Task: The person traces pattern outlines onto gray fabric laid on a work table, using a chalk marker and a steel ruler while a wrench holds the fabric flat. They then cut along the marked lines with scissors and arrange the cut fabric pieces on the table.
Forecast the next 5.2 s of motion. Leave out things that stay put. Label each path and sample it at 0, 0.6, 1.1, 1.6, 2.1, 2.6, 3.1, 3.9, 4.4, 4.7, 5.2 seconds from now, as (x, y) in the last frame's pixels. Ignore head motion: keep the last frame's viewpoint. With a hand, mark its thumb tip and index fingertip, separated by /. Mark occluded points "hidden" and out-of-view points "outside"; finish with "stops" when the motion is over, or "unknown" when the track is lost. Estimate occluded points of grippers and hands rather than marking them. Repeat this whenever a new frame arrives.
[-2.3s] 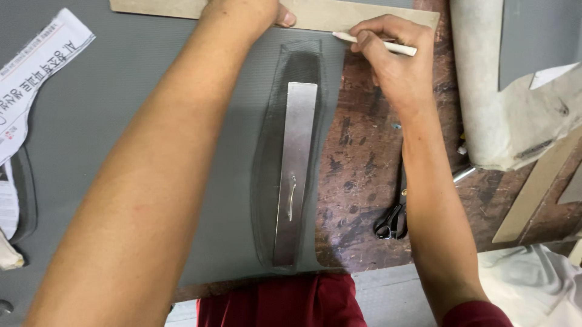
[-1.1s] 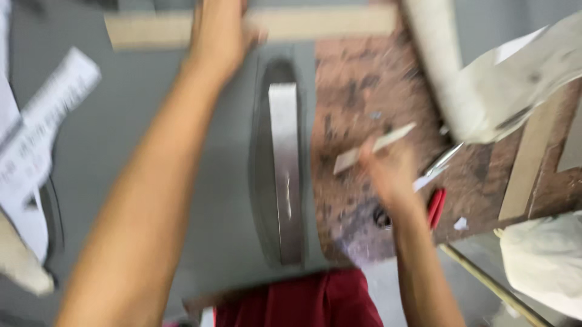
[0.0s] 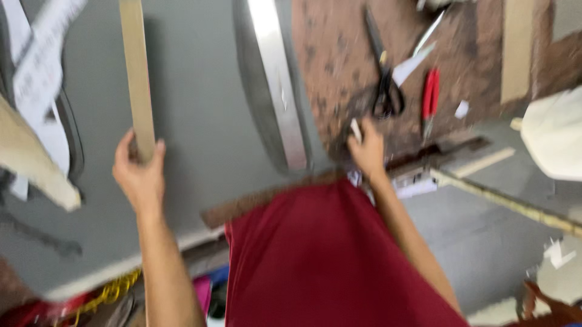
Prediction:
narrow cardboard strip: (136, 68) (164, 54) (173, 65) stops
white chalk pencil: (356, 132) (351, 133) (310, 103) (273, 60) (268, 45) (307, 96) (318, 156) (320, 178) (330, 182) (319, 180) (320, 135)
steel ruler with handle: (279, 77) (279, 77) (279, 77) (273, 61) (269, 49) (275, 59) stops
left hand: (163, 143)/(135, 130) (183, 93)/(160, 68) outside outside outside (240, 1)/outside (284, 155)/(274, 117) (288, 164)/(276, 124) (288, 177)/(295, 158) (278, 182)/(293, 162) (271, 157)/(274, 140)
right hand: (352, 138)/(356, 128) (346, 137)/(349, 128) (303, 103)/(308, 81) (278, 63)/(277, 50) (272, 49)/(275, 42) (302, 100)/(305, 78) (309, 164)/(311, 135) (329, 180)/(316, 161) (337, 183)/(328, 163) (329, 186)/(313, 166) (313, 133)/(316, 120)

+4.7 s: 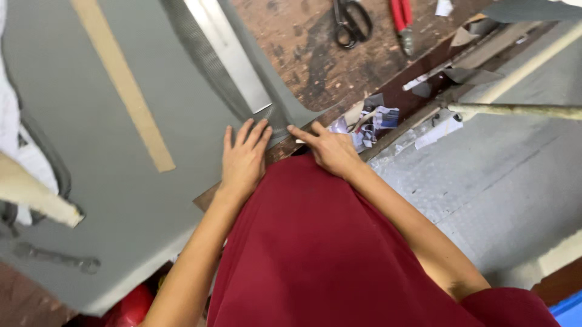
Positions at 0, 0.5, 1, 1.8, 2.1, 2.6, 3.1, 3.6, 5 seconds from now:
white chalk pencil: (301, 141) (285, 92) (216, 26) (237, 5) outside (239, 37) (244, 33) hidden outside
steel ruler with handle: (224, 35) (224, 35) (214, 18) outside outside stops
red-handled pliers: (402, 16) (402, 16) (402, 16) (402, 16) (402, 16) (402, 16) (402, 16) (402, 16) outside
left hand: (259, 154)/(268, 129) (242, 129)/(239, 110) (237, 109)/(193, 51) (231, 118)/(193, 67) (231, 120)/(193, 67) (236, 105)/(194, 49) (241, 106)/(200, 51) (245, 102)/(205, 47) (240, 105)/(199, 50)
right hand: (314, 145)/(290, 127) (278, 91)/(276, 76) (214, 30)/(225, 21) outside (256, 9)/outside (241, 47)/(230, 3) (241, 44)/(230, 4) (334, 1)/outside outside

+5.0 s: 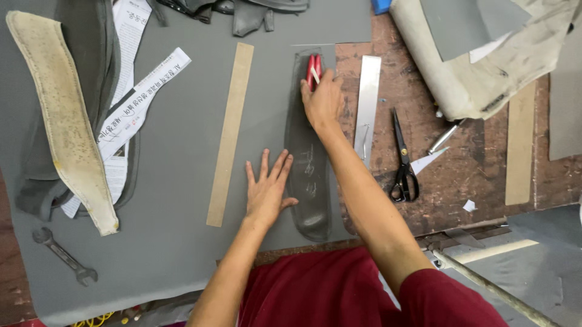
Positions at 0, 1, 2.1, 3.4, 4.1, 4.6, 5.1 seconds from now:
white chalk pencil: (315, 75) (340, 194) (348, 241) (334, 233) (330, 224) (334, 227) (330, 223)
red-handled pliers: (314, 74) (313, 91) stops
metal wrench: (65, 256) hidden (316, 205) stops
left hand: (296, 204)/(289, 155) (71, 254)/(41, 255) (315, 212)/(303, 206) (307, 236)/(306, 196) (283, 127)/(271, 117) (278, 120)/(272, 121) (274, 115)/(268, 115)
right hand: (300, 79)/(323, 74) (334, 200)/(340, 186) (340, 243)/(345, 229) (326, 234)/(333, 227) stops

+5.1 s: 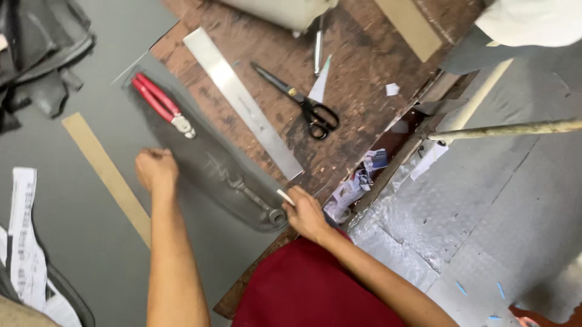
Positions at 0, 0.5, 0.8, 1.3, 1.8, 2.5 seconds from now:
white chalk pencil: (286, 197) (295, 182) (355, 79) outside outside (455, 122)
wide cardboard strip: (405, 18) (405, 18) (405, 18) outside outside (413, 19)
left hand: (167, 148)/(162, 151) (219, 179)/(197, 164) (234, 203)/(208, 186) (218, 194)/(200, 181) (221, 190)/(201, 179) (216, 192)/(203, 181)
right hand: (286, 205)/(289, 201) (289, 188)/(289, 185) (344, 83)/(354, 74) (366, 4)/outside outside (435, 122)/(438, 119)

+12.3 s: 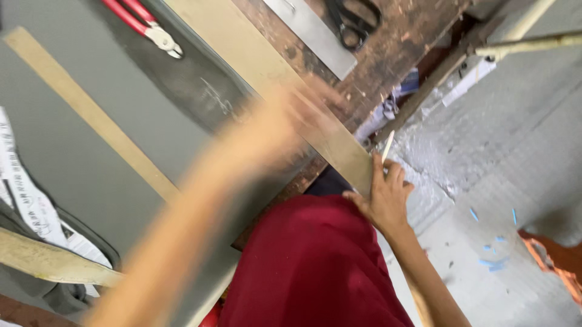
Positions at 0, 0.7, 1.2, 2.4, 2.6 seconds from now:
white chalk pencil: (387, 148) (415, 138) outside outside outside
wide cardboard strip: (264, 68) (294, 3) outside outside outside
left hand: (291, 100)/(310, 103) (447, 294)/(497, 295) outside (306, 155)/(275, 118) (306, 154)/(274, 119)
right hand: (347, 195)/(378, 155) (382, 173)/(408, 130) (422, 8)/outside outside outside

